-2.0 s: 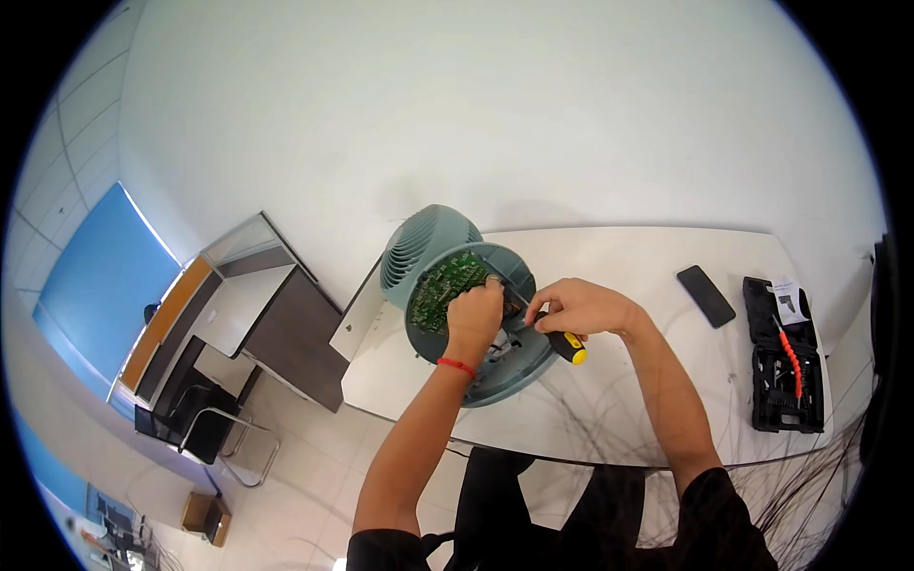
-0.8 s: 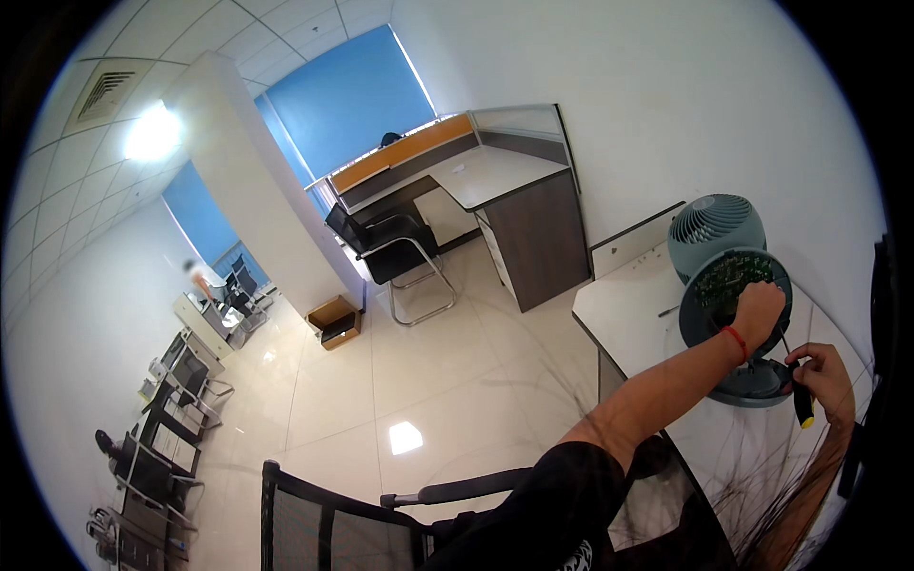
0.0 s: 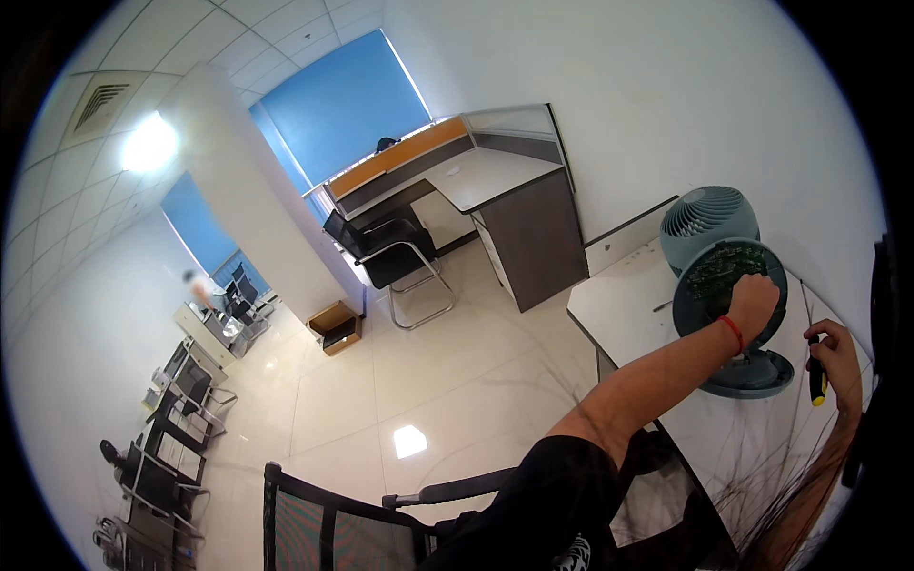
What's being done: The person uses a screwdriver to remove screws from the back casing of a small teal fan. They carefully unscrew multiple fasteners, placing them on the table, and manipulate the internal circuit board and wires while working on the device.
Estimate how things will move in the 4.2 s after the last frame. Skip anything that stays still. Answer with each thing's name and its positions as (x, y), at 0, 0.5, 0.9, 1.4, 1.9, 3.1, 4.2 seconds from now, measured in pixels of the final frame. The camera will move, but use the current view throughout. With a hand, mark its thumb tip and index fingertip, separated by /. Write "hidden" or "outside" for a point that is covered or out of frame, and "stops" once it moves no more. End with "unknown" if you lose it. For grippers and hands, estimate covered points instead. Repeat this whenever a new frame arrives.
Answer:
small teal fan: (723, 278) (722, 278) (721, 279) (721, 279) (723, 285) (713, 281) (704, 289)
black and yellow screwdriver: (814, 353) (809, 324) (808, 318) (800, 297) (798, 310) (762, 288) (755, 321)
green circuit board: (725, 270) (725, 269) (723, 268) (725, 268) (721, 273) (687, 262) (691, 272)
left hand: (761, 303)/(759, 305) (757, 301)/(756, 301) (757, 303)/(756, 299) (757, 309)/(753, 302) (753, 319)/(748, 309) (718, 300)/(718, 296) (727, 314)/(724, 312)
right hand: (816, 350)/(811, 337) (813, 321)/(804, 312) (806, 312)/(797, 302) (785, 313)/(792, 289) (788, 317)/(789, 313) (755, 318)/(756, 322) (752, 332)/(760, 336)

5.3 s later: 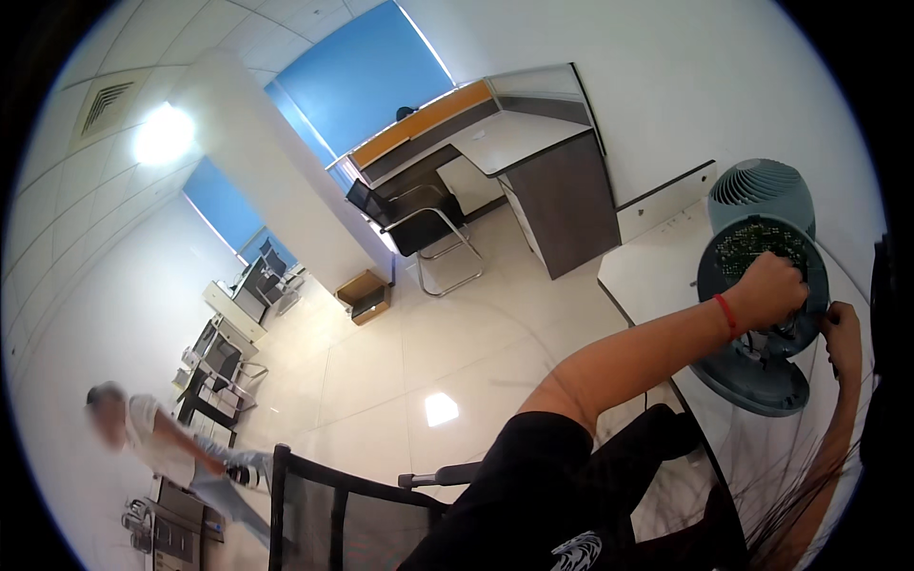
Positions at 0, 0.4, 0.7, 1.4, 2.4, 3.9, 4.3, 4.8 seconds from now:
black and yellow screwdriver: (831, 315) (822, 310) (833, 303) (819, 374) (810, 363) (803, 360) (800, 359) (794, 362)
green circuit board: (754, 250) (724, 247) (752, 244) (760, 241) stops
left hand: (789, 306)/(786, 300) (792, 289)/(813, 225) (787, 281)/(806, 226) stops
right hand: (824, 319)/(831, 325) (811, 317)/(818, 323) (823, 321)/(822, 320) (812, 411)/(809, 422) (795, 405)/(794, 411) (782, 398)/(797, 384) (776, 402)/(790, 383) (772, 403)/(784, 384)

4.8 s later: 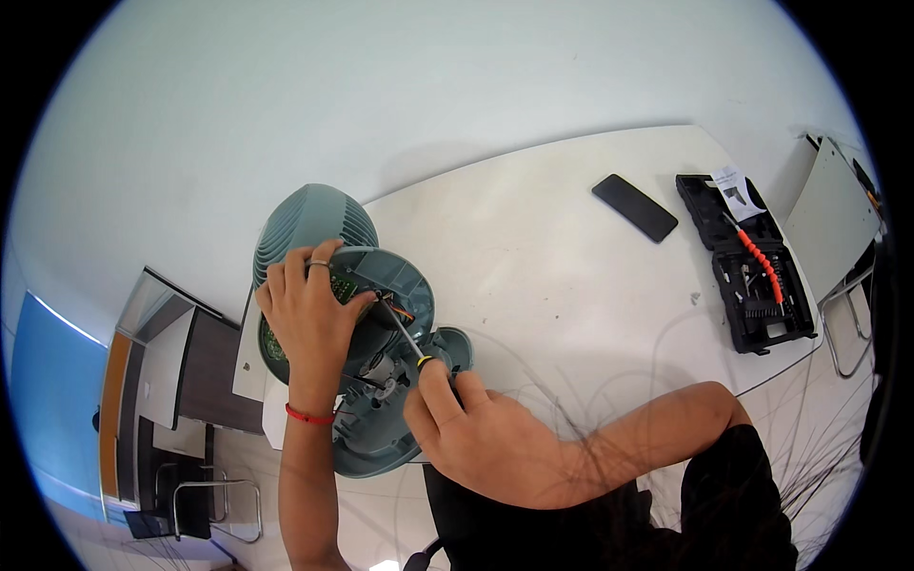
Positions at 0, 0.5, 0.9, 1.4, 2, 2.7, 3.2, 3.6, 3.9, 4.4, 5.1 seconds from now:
small teal fan: (341, 305) (342, 306) (337, 304) (323, 312) (312, 311) (317, 315) stops
black and yellow screwdriver: (427, 363) (426, 359) (426, 358) (451, 340) (475, 326) (483, 304) (486, 297) (488, 292) (484, 294) (488, 289) (492, 289)
green circuit board: (311, 308) (312, 309) (316, 305) (320, 307) (335, 305) (356, 282) (358, 280) (358, 279) (356, 278) (359, 275) (361, 272)
left hand: (361, 297)/(333, 245) (364, 296)/(334, 246) (359, 285)/(337, 238) (308, 283)/(295, 279) (324, 256)/(322, 258) (337, 245)/(329, 262) stops
right hand: (452, 411)/(438, 394) (454, 414)/(436, 387) (457, 420)/(436, 387) (510, 387)/(488, 345) (531, 360)/(529, 329) (542, 315)/(556, 275) (542, 310)/(560, 265) (544, 307)/(563, 256) (543, 299)/(568, 251) (550, 309)/(566, 266) (549, 293)/(559, 264)

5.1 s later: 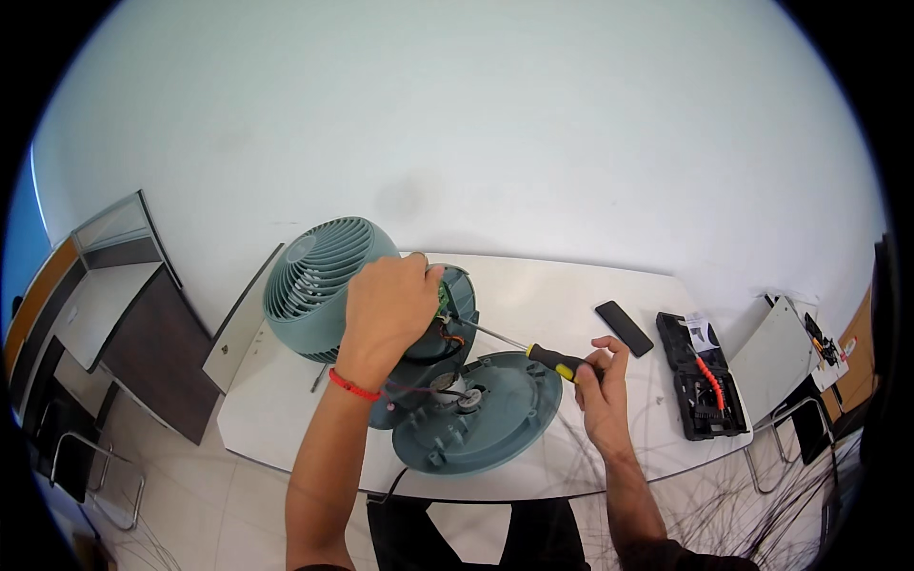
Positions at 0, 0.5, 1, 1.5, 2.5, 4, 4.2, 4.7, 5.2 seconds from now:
black and yellow screwdriver: (536, 353) (534, 349) (533, 348) (533, 343) (519, 343) (500, 337) (505, 334) (505, 339) (563, 335)
green circuit board: (441, 303) (441, 302) (438, 303) (436, 306) (406, 324) (393, 317) (399, 313) (394, 311) (372, 311)
left hand: (434, 269)/(413, 280) (437, 269)/(416, 281) (435, 268)/(414, 280) (432, 268)/(412, 277) (425, 264)/(406, 271) (420, 259)/(396, 261) (427, 257)/(403, 258) (425, 259)/(404, 258) (402, 249)/(396, 240)
right hand: (583, 363)/(590, 345) (585, 356)/(592, 344) (573, 361)/(578, 350) (570, 360)/(582, 353) (541, 362)/(556, 352) (510, 364)/(522, 361) (513, 344)/(528, 355) (501, 341)/(518, 358) (565, 356)/(568, 357)

